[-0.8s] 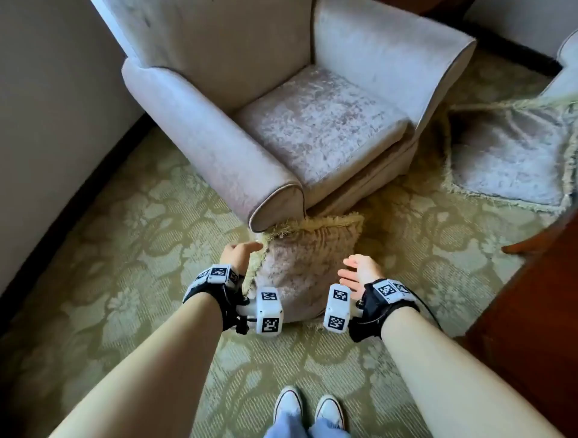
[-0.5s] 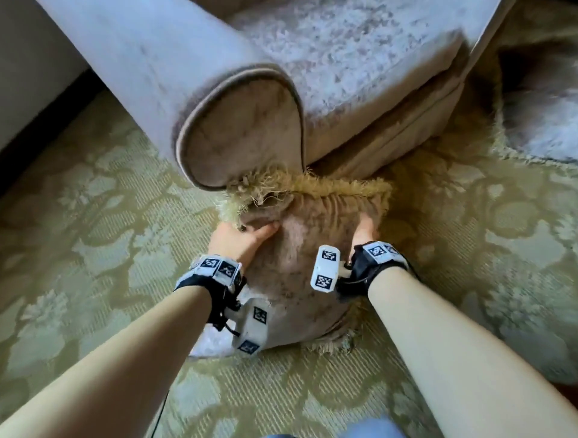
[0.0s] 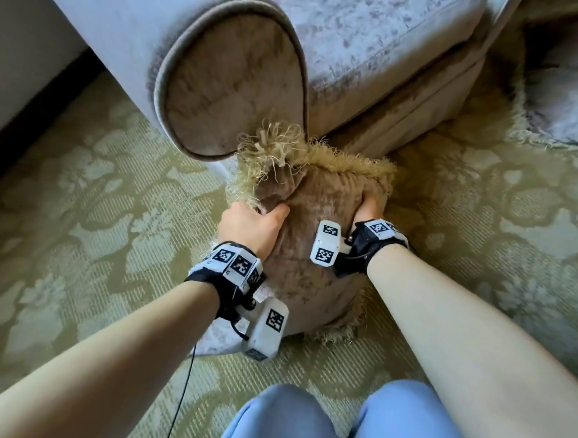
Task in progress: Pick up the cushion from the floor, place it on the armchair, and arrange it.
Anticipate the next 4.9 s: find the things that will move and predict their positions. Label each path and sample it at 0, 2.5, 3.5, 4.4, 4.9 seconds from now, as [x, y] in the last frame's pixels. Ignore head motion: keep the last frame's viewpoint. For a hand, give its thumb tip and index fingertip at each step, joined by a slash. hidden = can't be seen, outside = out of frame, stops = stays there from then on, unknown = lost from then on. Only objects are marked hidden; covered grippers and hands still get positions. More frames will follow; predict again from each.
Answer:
fringed taupe velvet cushion: [303, 248] outside outside outside outside
left hand: [288, 200]/[267, 225] outside outside outside outside
right hand: [360, 190]/[352, 201] outside outside outside outside

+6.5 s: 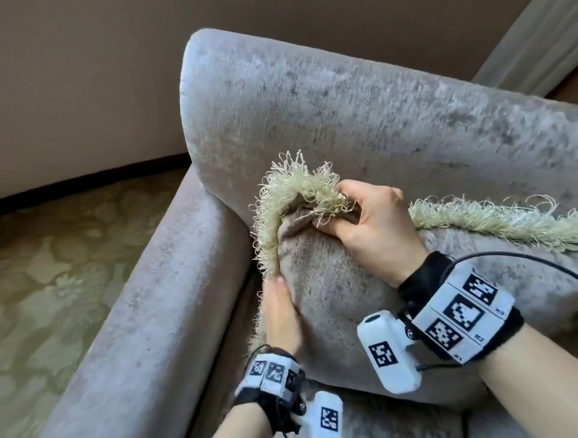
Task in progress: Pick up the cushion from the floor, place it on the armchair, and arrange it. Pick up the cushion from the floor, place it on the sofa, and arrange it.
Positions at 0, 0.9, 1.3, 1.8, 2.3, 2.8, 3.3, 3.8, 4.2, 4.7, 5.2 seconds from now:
fringed taupe velvet cushion: [406, 303] [418, 308] [418, 308] [418, 308] hidden hidden hidden hidden hidden hidden hidden
left hand: [284, 274]/[279, 268] [256, 359]/[256, 366] [399, 401]/[402, 423] outside outside outside outside unknown
right hand: [312, 219]/[327, 210] [396, 187]/[387, 173] outside outside unknown

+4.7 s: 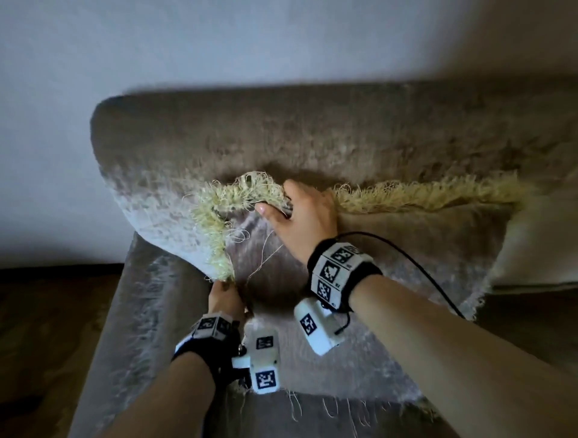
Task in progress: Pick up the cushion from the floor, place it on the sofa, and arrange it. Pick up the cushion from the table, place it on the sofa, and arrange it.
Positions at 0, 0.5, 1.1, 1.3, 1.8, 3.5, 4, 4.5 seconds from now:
fringed taupe velvet cushion: [357, 289] [360, 280] [372, 292] [372, 292] [367, 284] hidden hidden hidden
left hand: [237, 284]/[241, 279] [334, 241]/[327, 194] [332, 241]/[325, 202] [319, 231]/[303, 201] [494, 219]/[458, 209] unknown
right hand: [259, 201]/[287, 205] [343, 216]/[351, 169] [424, 235]/[426, 194] [528, 225]/[546, 196] [464, 352]/[462, 339] unknown

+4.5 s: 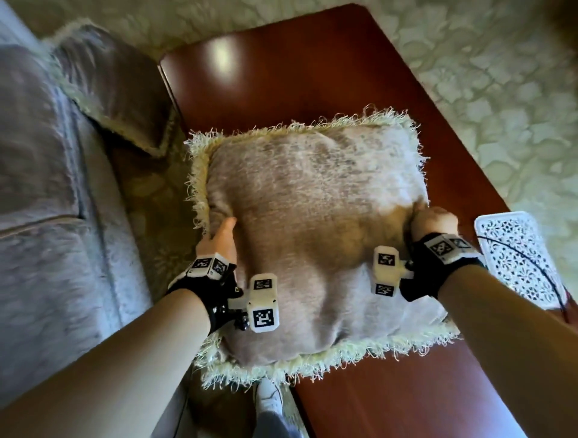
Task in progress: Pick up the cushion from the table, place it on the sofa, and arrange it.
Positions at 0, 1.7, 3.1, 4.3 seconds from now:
fringed taupe velvet cushion: [321, 244] hidden outside outside

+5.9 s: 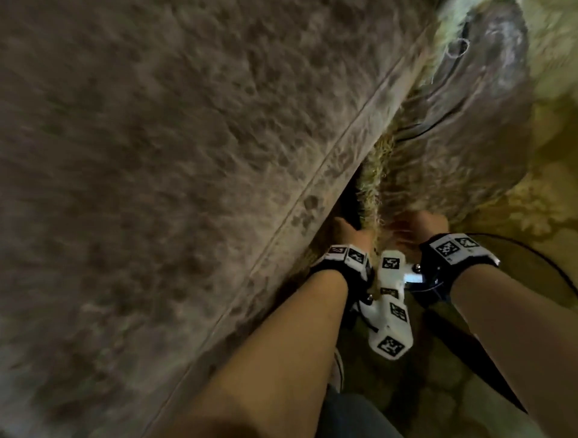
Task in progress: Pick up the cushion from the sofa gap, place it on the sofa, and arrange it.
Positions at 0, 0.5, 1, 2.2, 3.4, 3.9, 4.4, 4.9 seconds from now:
fringed taupe velvet cushion: [452, 135] [449, 149] [526, 176] hidden hidden hidden hidden hidden
left hand: [372, 228]/[341, 225] [400, 192]/[360, 184] [556, 244]/[534, 248] unknown
right hand: [402, 215]/[400, 220] [438, 207]/[433, 216] [566, 234]/[549, 255] unknown

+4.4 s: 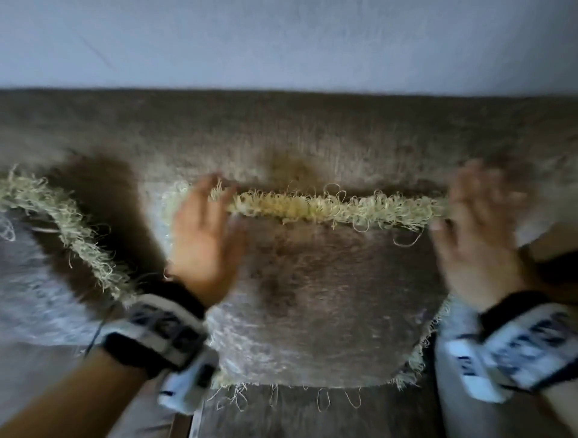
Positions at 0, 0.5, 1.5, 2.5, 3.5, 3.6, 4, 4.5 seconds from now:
fringed taupe velvet cushion: [325, 294] [325, 294] [319, 277] [295, 273] [336, 322] [336, 322] [336, 322] [339, 302]
left hand: [243, 218]/[236, 185] [272, 224]/[264, 199] [477, 236]/[450, 226] [220, 319]/[216, 316] unknown
right hand: [432, 218]/[453, 174] [563, 281]/outside [387, 365]/[401, 360] [192, 216]/[213, 206] [446, 318]/[425, 310] [528, 405]/[493, 381] outside/[540, 427] [419, 307]/[421, 305]

